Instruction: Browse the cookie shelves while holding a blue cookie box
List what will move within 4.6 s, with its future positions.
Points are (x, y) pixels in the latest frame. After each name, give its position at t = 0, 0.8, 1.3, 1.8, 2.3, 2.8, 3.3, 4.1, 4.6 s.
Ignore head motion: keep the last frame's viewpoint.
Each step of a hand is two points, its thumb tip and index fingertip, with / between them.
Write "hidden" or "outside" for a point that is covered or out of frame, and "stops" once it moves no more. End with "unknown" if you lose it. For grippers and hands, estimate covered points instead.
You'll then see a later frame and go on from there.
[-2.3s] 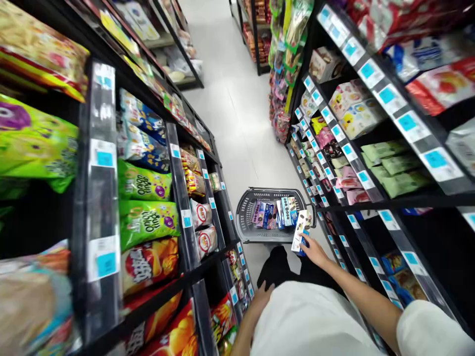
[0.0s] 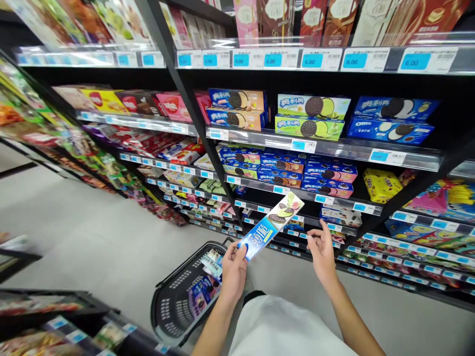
blue and white Oreo Thins box: (270, 225) (274, 243) (274, 247) (274, 249) (276, 251) (280, 260) (283, 270) (278, 274) (279, 274)
left hand: (244, 244)/(242, 244) (237, 248)/(237, 251) (236, 251)/(239, 251) (236, 253)/(239, 251) (236, 253)/(241, 247) (238, 257)/(245, 250) (253, 276)/(251, 260) (244, 274)/(247, 262) (245, 273)/(248, 262)
right hand: (309, 236)/(319, 220) (311, 240)/(310, 228) (310, 245)/(310, 232) (311, 247)/(311, 234) (310, 248)/(311, 234) (306, 252)/(306, 240) (303, 266)/(306, 264) (296, 271)/(301, 275) (297, 272)/(302, 277)

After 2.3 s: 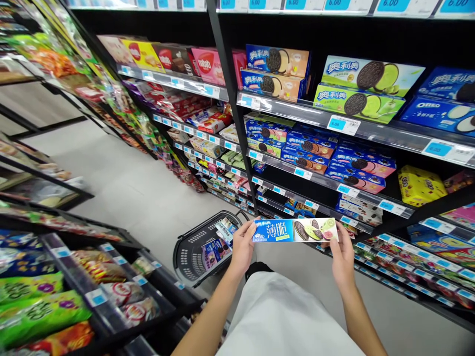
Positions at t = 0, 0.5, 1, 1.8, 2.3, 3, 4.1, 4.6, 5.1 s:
blue and white Oreo Thins box: (294, 230) (297, 239) (295, 249) (291, 252) (291, 252) (292, 252) (311, 255) (320, 258) (323, 260)
left hand: (256, 223)/(260, 220) (258, 227)/(263, 224) (267, 248)/(265, 234) (258, 244)/(261, 235) (259, 244)/(262, 235) (262, 245)/(263, 237) (271, 257)/(273, 235) (278, 259)/(282, 238) (282, 257)/(282, 237)
right hand: (330, 235)/(332, 222) (325, 238)/(325, 226) (317, 250)/(319, 250) (309, 253)/(312, 259) (309, 254)/(312, 260) (312, 255)/(315, 261) (342, 257)/(339, 267) (355, 263)/(346, 256) (362, 267)/(352, 259)

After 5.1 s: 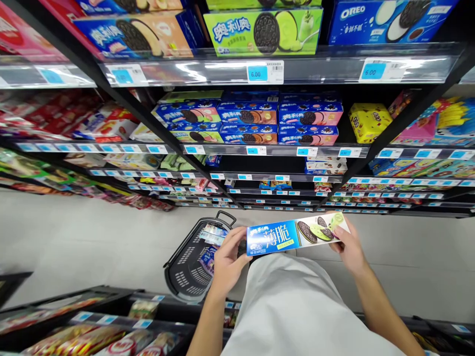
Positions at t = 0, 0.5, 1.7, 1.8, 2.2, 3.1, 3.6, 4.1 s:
blue and white Oreo Thins box: (296, 234) (298, 239) (302, 238) (303, 238) (302, 237) (299, 232) (291, 224) (295, 220)
left hand: (253, 252)/(248, 230) (253, 256)/(251, 234) (253, 253)/(252, 236) (253, 252)/(252, 235) (251, 249)/(253, 231) (253, 241)/(254, 224) (252, 232)/(254, 230) unknown

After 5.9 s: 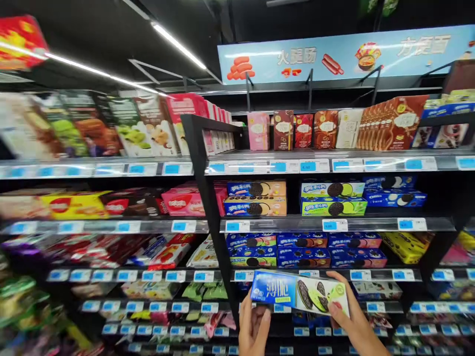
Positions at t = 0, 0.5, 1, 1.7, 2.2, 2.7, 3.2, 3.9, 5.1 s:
blue and white Oreo Thins box: (298, 293) (290, 309) (284, 330) (268, 323) (266, 328) (269, 330) (294, 325) (324, 355) outside
blue and pink Oreo box: (251, 240) (251, 240) (251, 240) (251, 240) (251, 240) (251, 240) (251, 240) (254, 240) (263, 254)
right hand: (328, 294)/(327, 274) (322, 321)/(325, 295) (313, 336)/(317, 310) (302, 323)/(305, 301) (302, 329)/(304, 305) (304, 333)/(307, 310) (319, 324)/(323, 313) outside/(358, 347) (348, 345)/(347, 330)

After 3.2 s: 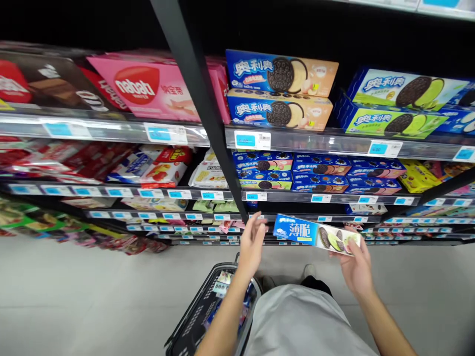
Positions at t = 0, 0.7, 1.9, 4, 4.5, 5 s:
blue and white Oreo Thins box: (317, 235) (337, 252) (330, 254) (353, 261) (344, 262) (338, 267)
blue and pink Oreo box: (263, 163) (268, 163) (284, 177) (366, 230) (355, 229) (350, 233)
left hand: (265, 223)/(264, 214) (264, 167)/(263, 153) (276, 179)/(280, 167) (263, 158)/(265, 150) unknown
right hand: (347, 237)/(345, 228) (369, 256)/(367, 248) (364, 249)/(359, 239) (394, 249)/(378, 237) (379, 246)/(365, 233) (372, 251)/(360, 238)

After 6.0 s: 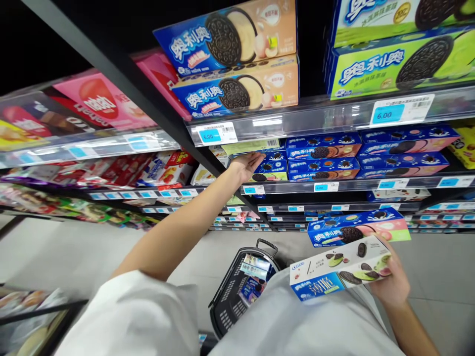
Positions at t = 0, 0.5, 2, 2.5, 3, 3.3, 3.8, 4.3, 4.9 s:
blue and white Oreo Thins box: (340, 269) (342, 267) (345, 271) (335, 280) (332, 288) (316, 281) (283, 297) (296, 305) (307, 304)
blue and pink Oreo box: (358, 229) (361, 228) (370, 234) (357, 236) (357, 246) (338, 235) (304, 227) (252, 161) (253, 153)
blue and green Oreo box: (249, 147) (253, 149) (262, 147) (261, 148) (261, 149) (255, 149) (248, 148) hidden hidden
left hand: (251, 154)/(255, 145) (254, 149)/(255, 143) (267, 141)/(263, 133) unknown
right hand: (387, 253)/(375, 236) (389, 252)/(377, 236) (398, 262)/(385, 244) (392, 265)/(376, 245) (395, 277)/(376, 253) (373, 264)/(356, 241) (329, 264)/(315, 237) (347, 272)/(327, 246) (362, 274)/(339, 248)

